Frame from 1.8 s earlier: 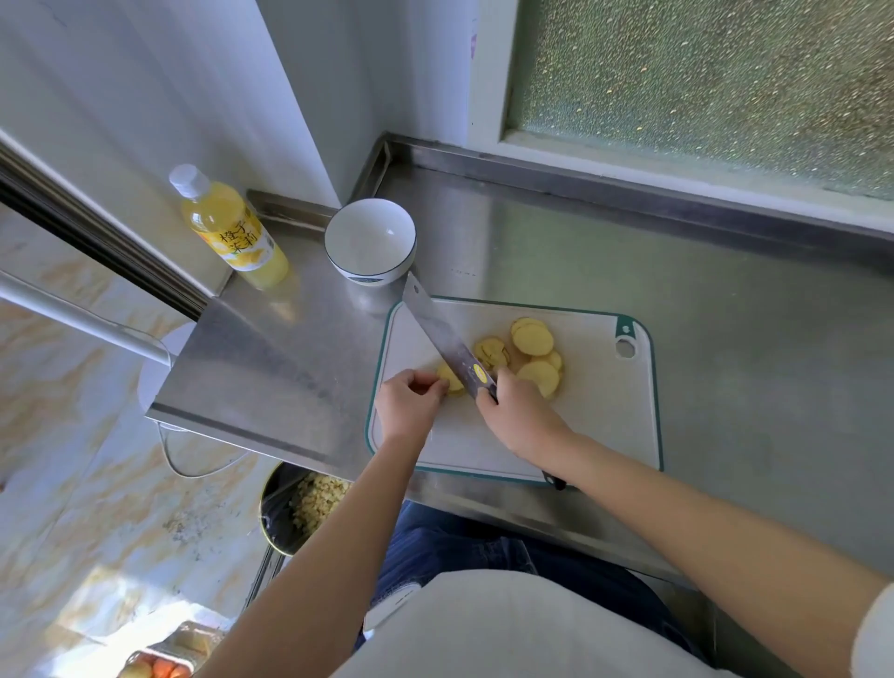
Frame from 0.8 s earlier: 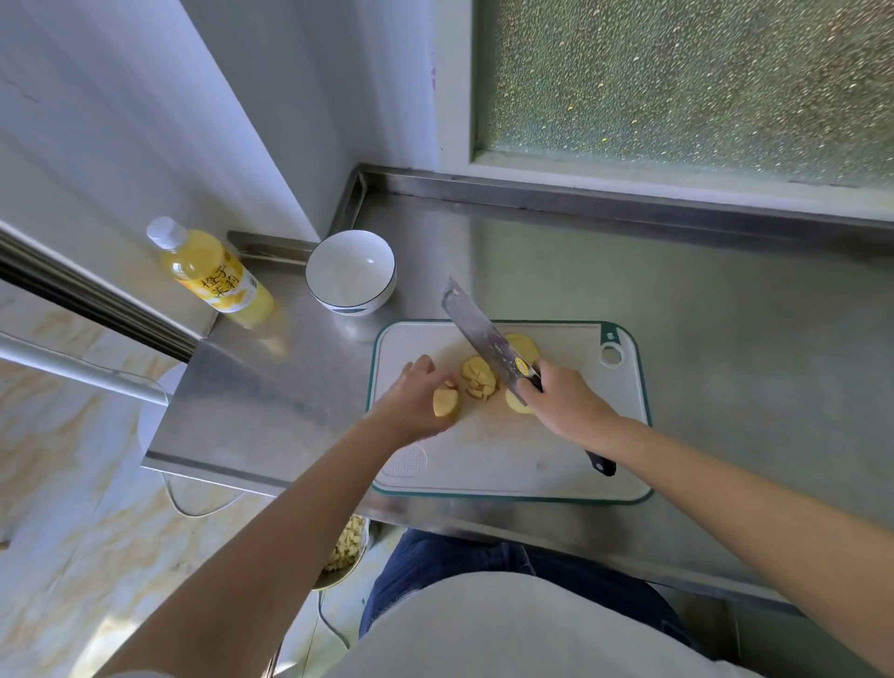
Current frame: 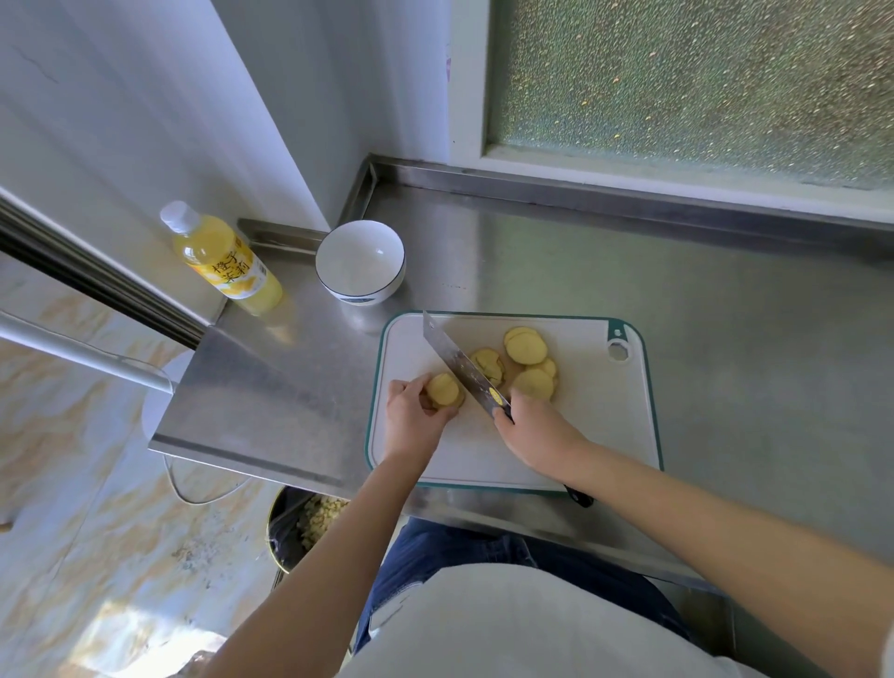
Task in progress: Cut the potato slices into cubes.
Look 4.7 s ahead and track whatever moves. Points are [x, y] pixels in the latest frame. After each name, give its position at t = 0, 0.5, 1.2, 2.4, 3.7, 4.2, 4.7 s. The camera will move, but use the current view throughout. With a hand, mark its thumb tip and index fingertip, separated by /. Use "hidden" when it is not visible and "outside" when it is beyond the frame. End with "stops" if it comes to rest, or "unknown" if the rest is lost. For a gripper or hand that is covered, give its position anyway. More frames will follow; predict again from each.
kitchen cleaver with black handle: [475, 377] [472, 379] [465, 384] [464, 379] [450, 384] stops
left hand: [455, 404]/[433, 372] [447, 390]/[429, 362] [435, 389]/[432, 383] [441, 394]/[433, 386] [434, 393]/[431, 389] stops
right hand: [496, 403]/[507, 414] [493, 406]/[505, 416] [497, 412]/[509, 426] [491, 410]/[503, 424] [474, 412]/[487, 422] stops

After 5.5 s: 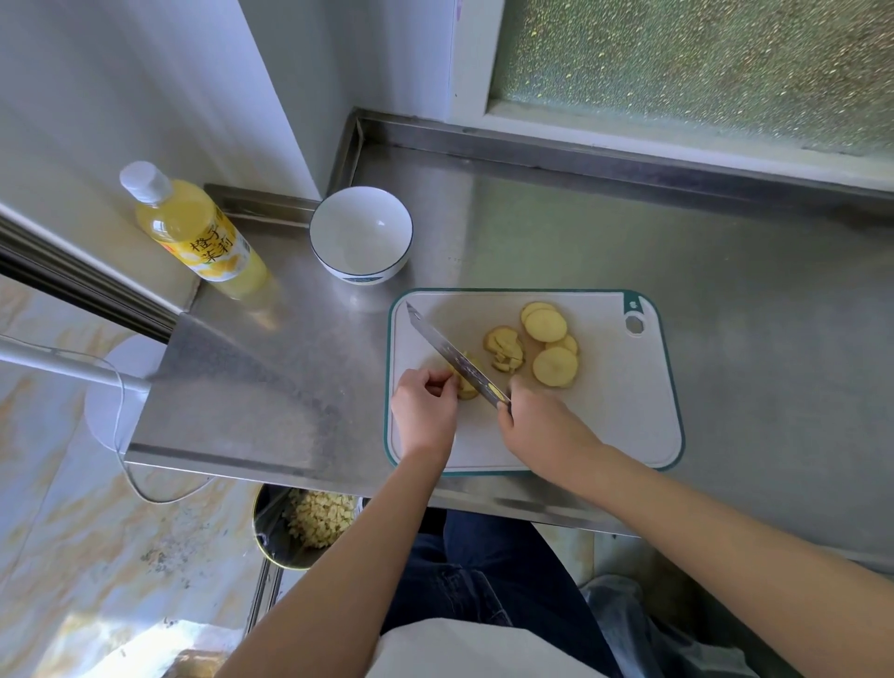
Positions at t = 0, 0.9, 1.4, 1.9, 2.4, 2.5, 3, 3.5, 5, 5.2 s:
kitchen cleaver with black handle: [469, 370] [479, 350] [549, 313] [617, 312] [646, 327] [646, 328] [641, 328] [640, 330] [491, 369] [456, 392]
stack of potato slices: [462, 382] [472, 374] [482, 350] [514, 346] stops
stack of round potato slices: [555, 366] [555, 366] [555, 366] [555, 366] [563, 364] [564, 365] [571, 350] [556, 339] [403, 370] [397, 366]
left hand: [450, 379]/[450, 378] [454, 362]/[455, 356] [470, 390]/[450, 349] [523, 358]/[518, 326] [575, 378]/[553, 337] [574, 378]/[555, 339] [581, 361]/[564, 327] [555, 343]/[549, 326] [404, 370]/[393, 367] [394, 364]/[385, 365]
right hand: [500, 398]/[508, 407] [503, 380]/[507, 389] [562, 348]/[563, 364] [623, 352]/[633, 371] [652, 366]/[659, 383] [651, 367]/[659, 384] [650, 365]/[654, 380] [651, 368]/[662, 383] [507, 406]/[506, 419] [478, 424]/[490, 446]

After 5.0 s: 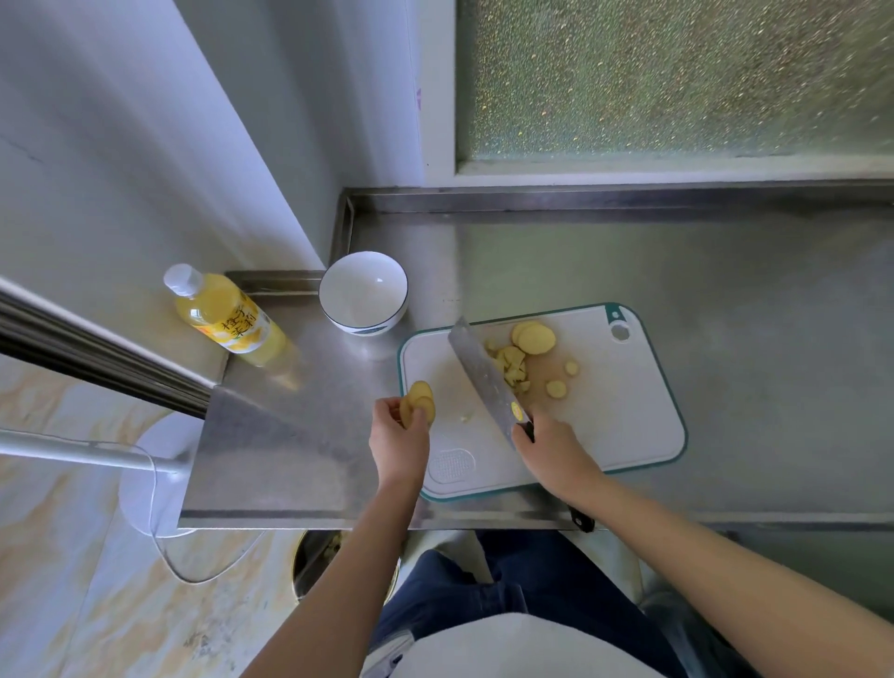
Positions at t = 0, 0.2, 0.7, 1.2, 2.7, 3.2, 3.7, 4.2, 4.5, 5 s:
kitchen cleaver with black handle: [496, 391] [467, 417] [505, 385] [488, 405] [497, 395] [498, 394] [495, 391] [488, 391] stops
stack of round potato slices: [418, 404] [412, 402] [443, 400] [461, 410] [471, 408] stops
left hand: [418, 404]/[409, 403] [409, 400]/[401, 403] [438, 401]/[430, 398] [464, 419]/[461, 397] [480, 423]/[467, 390] [467, 416]/[462, 387] [474, 406]/[460, 387] [468, 403]/[455, 391] stops
right hand: [515, 423]/[517, 434] [492, 443]/[506, 460] [525, 414]/[537, 430] [518, 434]/[528, 445] [517, 428]/[529, 438] [516, 428]/[522, 439] [517, 424]/[525, 436] [514, 425]/[519, 434] [515, 425]/[524, 442] [516, 423]/[522, 432]

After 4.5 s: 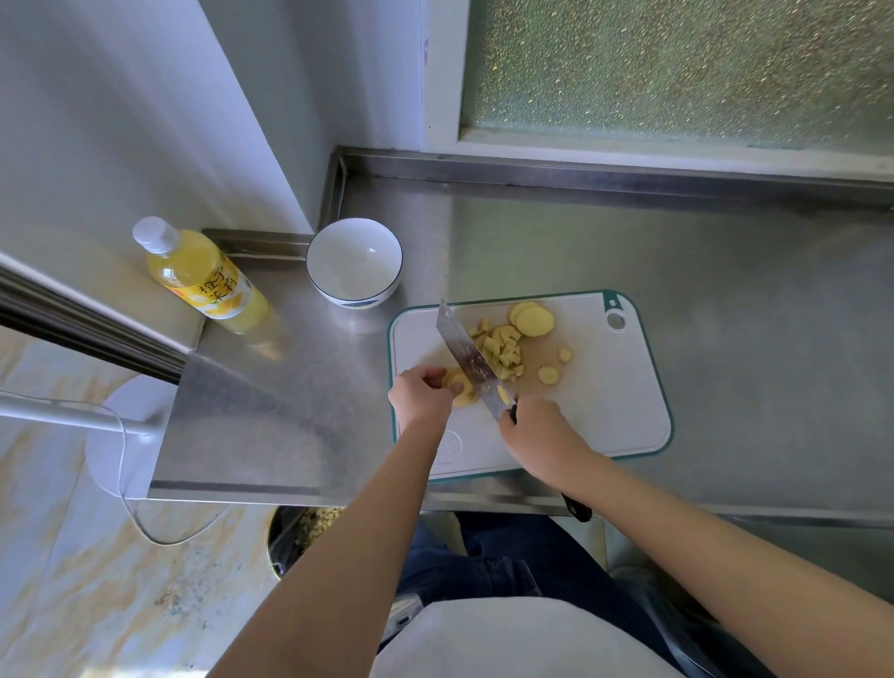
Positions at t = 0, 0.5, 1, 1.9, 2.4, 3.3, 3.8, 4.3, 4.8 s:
kitchen cleaver with black handle: [481, 375] [475, 375] [466, 370] [476, 374] [464, 381] [462, 383] [481, 375] [532, 356] [553, 356]
left hand: [456, 385]/[444, 371] [458, 388]/[446, 373] [457, 386]/[448, 372] [449, 380]/[437, 373] [448, 386]/[442, 378] [449, 384]/[443, 377] [448, 383]/[440, 379] [454, 404]/[484, 368] [501, 422]/[502, 396]
right hand: [506, 410]/[515, 429] [506, 408]/[511, 417] [495, 405]/[499, 418] [505, 409]/[522, 426] [492, 419]/[501, 436] [491, 416]/[495, 427] [502, 410]/[516, 425] [546, 391]/[551, 411] [566, 393]/[574, 410]

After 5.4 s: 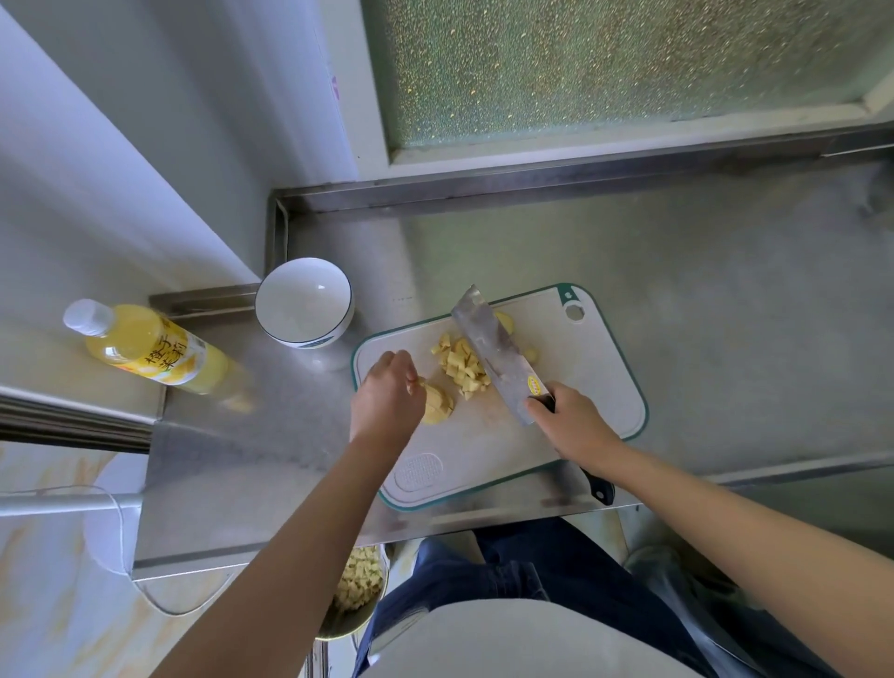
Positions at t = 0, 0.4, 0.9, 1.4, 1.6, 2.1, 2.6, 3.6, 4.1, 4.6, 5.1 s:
kitchen cleaver with black handle: [508, 366] [499, 364] [464, 378] [414, 413] [408, 414] [410, 415] [431, 394] [408, 409] [409, 406] [447, 384] [471, 372]
small potato slice: [419, 383] [416, 405] [409, 406] [399, 422] [397, 422] [398, 422] [404, 415] [402, 420] [402, 419] [406, 408] [423, 368]
left hand: [408, 386]/[412, 381] [419, 409]/[418, 400] [407, 405]/[403, 404] [389, 423]/[390, 423] [387, 423]/[392, 421] [389, 422]/[388, 421] [400, 418]/[406, 406] [391, 417]/[393, 419] [392, 418]/[392, 418] [402, 408]/[401, 401] [412, 368]/[422, 361]
right hand: [531, 400]/[547, 414] [522, 400]/[536, 415] [489, 412]/[508, 423] [445, 436]/[458, 452] [444, 440]/[455, 459] [444, 440]/[455, 456] [460, 428]/[475, 441] [436, 441]/[440, 456] [434, 436]/[440, 449] [473, 420]/[478, 432] [496, 410]/[504, 423]

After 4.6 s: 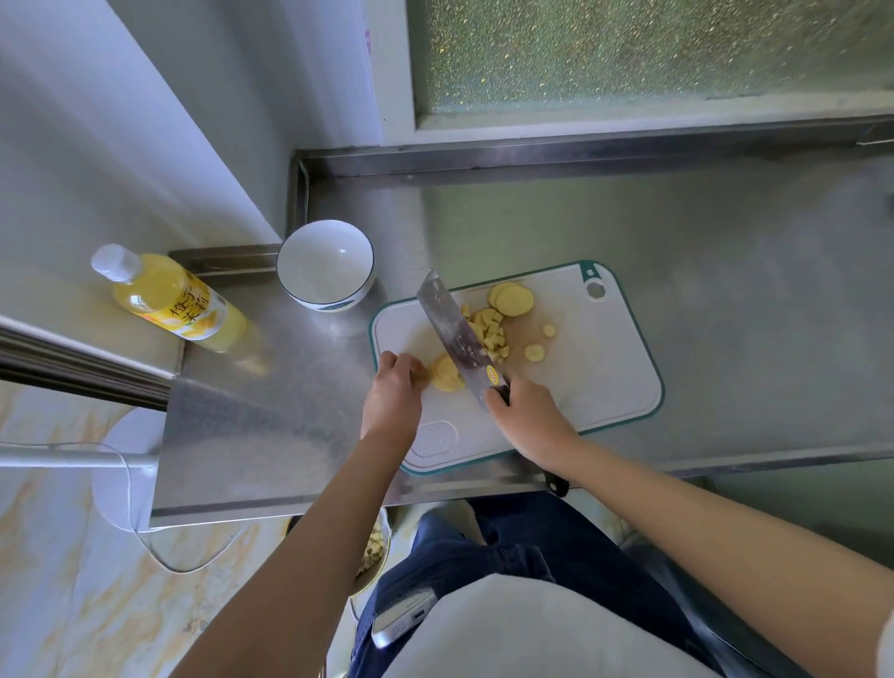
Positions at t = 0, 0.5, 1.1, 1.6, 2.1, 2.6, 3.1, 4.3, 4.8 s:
kitchen cleaver with black handle: [468, 351] [492, 342] [500, 349] [506, 348] [487, 366] [465, 367] [472, 362] [463, 367] [456, 368]
small potato slice: [423, 376] [441, 337] [453, 344] hidden hidden hidden hidden hidden hidden
left hand: [420, 375]/[418, 369] [430, 336]/[441, 330] [445, 345]/[453, 340] [454, 385]/[469, 352] [457, 389]/[434, 362] [441, 398]/[427, 371] [440, 391]/[427, 365] [431, 390]/[428, 375] [427, 388]/[429, 374]
right hand: [492, 388]/[497, 400] [516, 379]/[522, 393] [524, 387]/[534, 399] [529, 386]/[534, 399] [518, 399]/[535, 417] [495, 401]/[505, 414] [505, 391]/[522, 403] [498, 394]/[514, 402] [492, 399]/[503, 412]

